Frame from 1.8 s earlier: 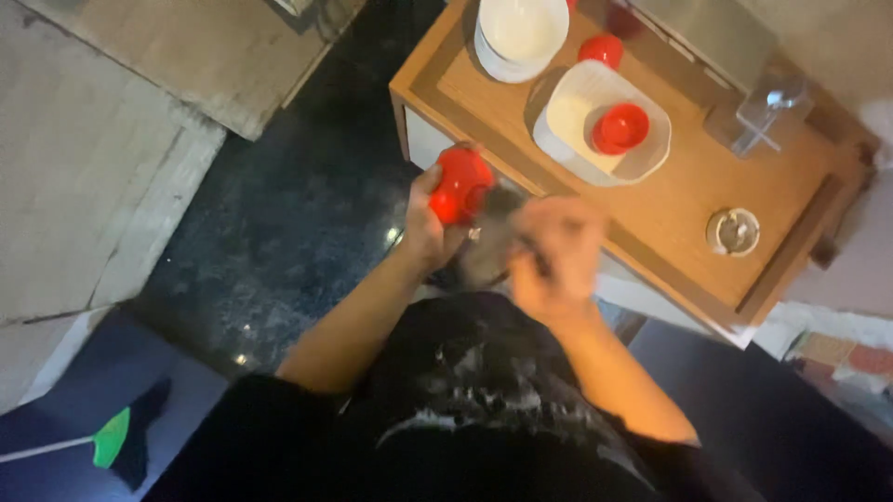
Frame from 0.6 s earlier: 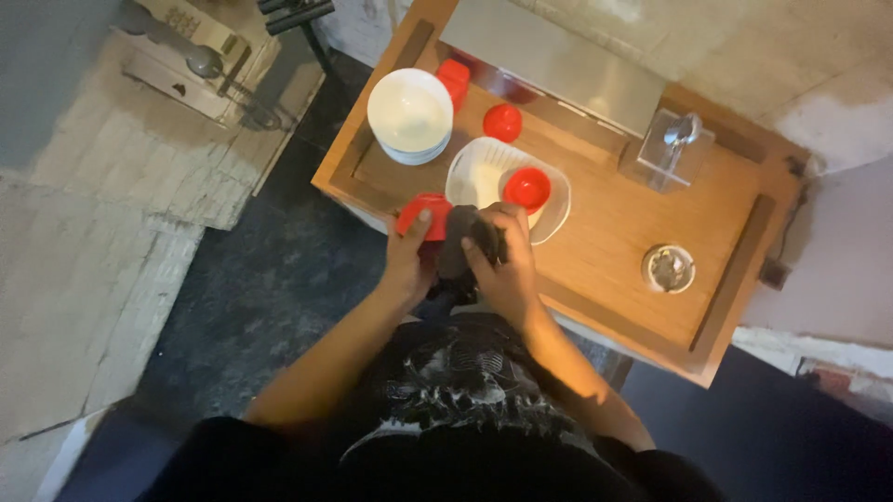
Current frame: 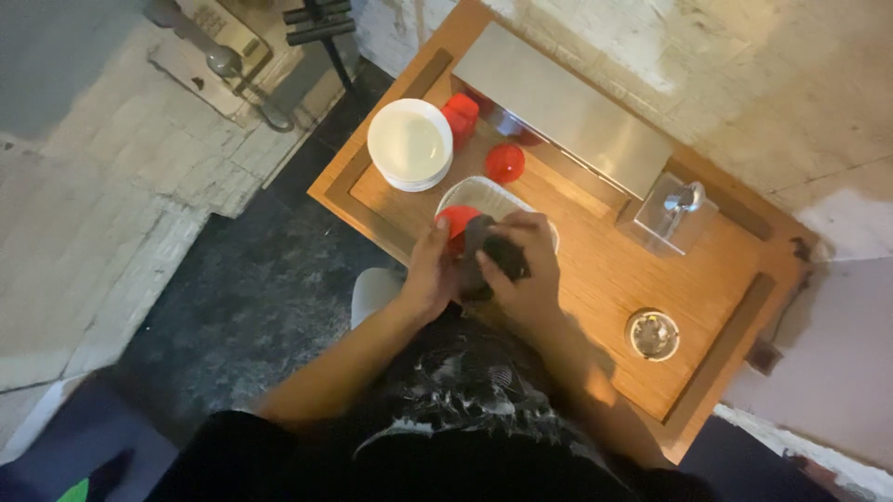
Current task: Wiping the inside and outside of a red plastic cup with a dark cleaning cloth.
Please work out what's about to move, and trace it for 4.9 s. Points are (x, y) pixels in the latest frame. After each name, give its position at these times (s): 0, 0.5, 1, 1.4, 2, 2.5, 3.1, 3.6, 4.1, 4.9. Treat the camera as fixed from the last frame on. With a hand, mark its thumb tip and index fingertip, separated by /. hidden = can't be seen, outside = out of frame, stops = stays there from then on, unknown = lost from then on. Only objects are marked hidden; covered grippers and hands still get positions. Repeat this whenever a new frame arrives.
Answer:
red plastic cup: (458, 226) (476, 236) (478, 231) (469, 230) (465, 227) (470, 240) (475, 243) (482, 247) (478, 252) (474, 248)
left hand: (441, 220)/(468, 212) (484, 236)/(485, 218) (484, 232)/(484, 216) (475, 230)/(477, 213) (449, 215)/(468, 211) (463, 225)/(471, 221) (450, 219)/(486, 212) (475, 229)/(496, 223) (459, 235)/(464, 221) (458, 229)/(456, 218)
right hand: (486, 249)/(499, 225) (495, 250)/(500, 226) (493, 253)/(501, 225) (481, 252)/(490, 222) (472, 248)/(478, 226) (482, 258)/(486, 235) (496, 249)/(505, 226) (490, 265)/(497, 241) (490, 258)/(492, 234) (489, 248)/(487, 225)

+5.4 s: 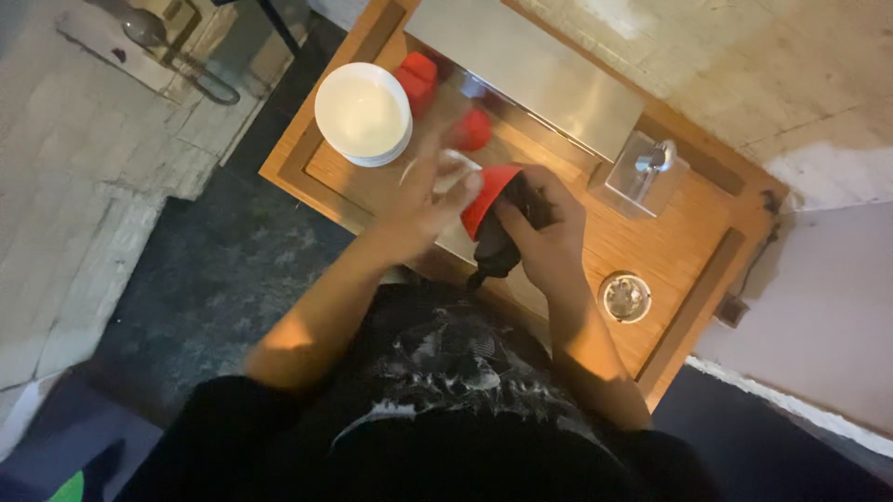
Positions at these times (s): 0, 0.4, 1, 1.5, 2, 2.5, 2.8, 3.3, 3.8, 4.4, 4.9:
dark cleaning cloth: (502, 231) (489, 209) (407, 173) (291, 189) (258, 202) (248, 195) (209, 189) (213, 181) (271, 189) (431, 265) (557, 251)
red plastic cup: (487, 197) (482, 168) (326, 159) (290, 197) (270, 184) (224, 150) (230, 151) (255, 144) (271, 168) (395, 249) (517, 227)
left hand: (478, 182)/(460, 128) (467, 156)/(494, 153) (271, 110)/(345, 118) (286, 139)/(334, 158) (256, 155)/(301, 136) (180, 119)/(230, 107) (193, 127)/(246, 116) (193, 99)/(278, 118) (251, 122)/(314, 143) (398, 207)/(430, 231) (506, 249)/(527, 205)
right hand: (500, 207)/(502, 182) (480, 205)/(492, 184) (412, 164)/(420, 154) (296, 183)/(315, 171) (257, 193)/(278, 177) (251, 175)/(275, 162) (217, 171)/(234, 164) (221, 203)/(196, 162) (268, 186)/(265, 165) (433, 255)/(449, 240) (572, 230)/(582, 227)

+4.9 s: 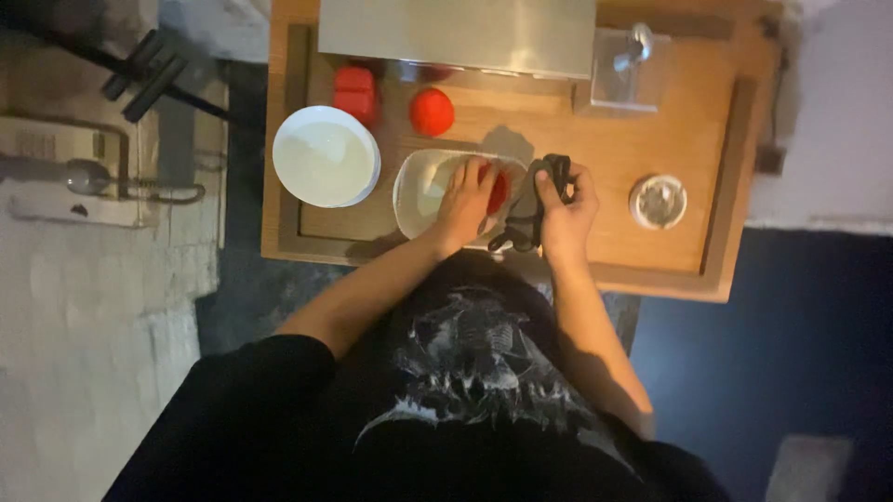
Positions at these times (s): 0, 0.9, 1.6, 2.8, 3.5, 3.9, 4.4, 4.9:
dark cleaning cloth: (536, 202) (472, 156) (521, 137) (174, 296) (103, 324) (150, 265) (222, 253) (270, 280)
red plastic cup: (491, 188) (466, 186) stops
red plastic cup: (431, 112) (428, 136) (458, 117) (279, 204) (203, 222) (177, 227) (167, 226) (303, 228)
left hand: (490, 214)/(491, 161) (439, 135)/(423, 120) (462, 118)/(427, 99) (164, 234)/(258, 196) (44, 238)/(144, 195) outside/(104, 191) outside/(59, 208) (221, 254)/(239, 223)
right hand: (542, 174)/(552, 166) (468, 132)/(458, 134) (518, 109)/(506, 91) (184, 296)/(170, 267) (128, 315)/(78, 299) (150, 270)/(132, 247) (214, 227)/(237, 203) (266, 263)/(283, 243)

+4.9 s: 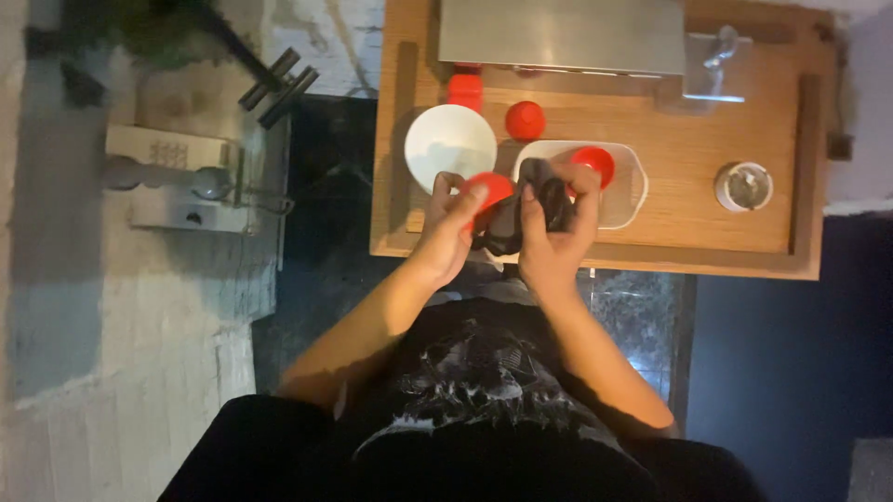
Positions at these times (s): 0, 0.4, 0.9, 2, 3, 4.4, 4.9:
dark cleaning cloth: (527, 206) (646, 193) (757, 173) (733, 147) (615, 142) (560, 208) (526, 250)
red plastic cup: (486, 198) (628, 174) (732, 141) (668, 163) (638, 154) stops
red plastic cup: (525, 120) (525, 120) (525, 120) (525, 120) hidden (503, 196) (499, 222)
left hand: (473, 189)/(472, 171) (617, 139)/(641, 143) (732, 117)/(741, 117) (672, 159)/(657, 145) (604, 100)/(573, 95) (508, 170)/(535, 162) (491, 202)/(519, 201)
right hand: (527, 191)/(550, 170) (647, 202)/(651, 166) (754, 157)/(773, 134) (736, 126)/(727, 119) (609, 108)/(600, 119) (556, 218)/(551, 192) (518, 253)/(522, 231)

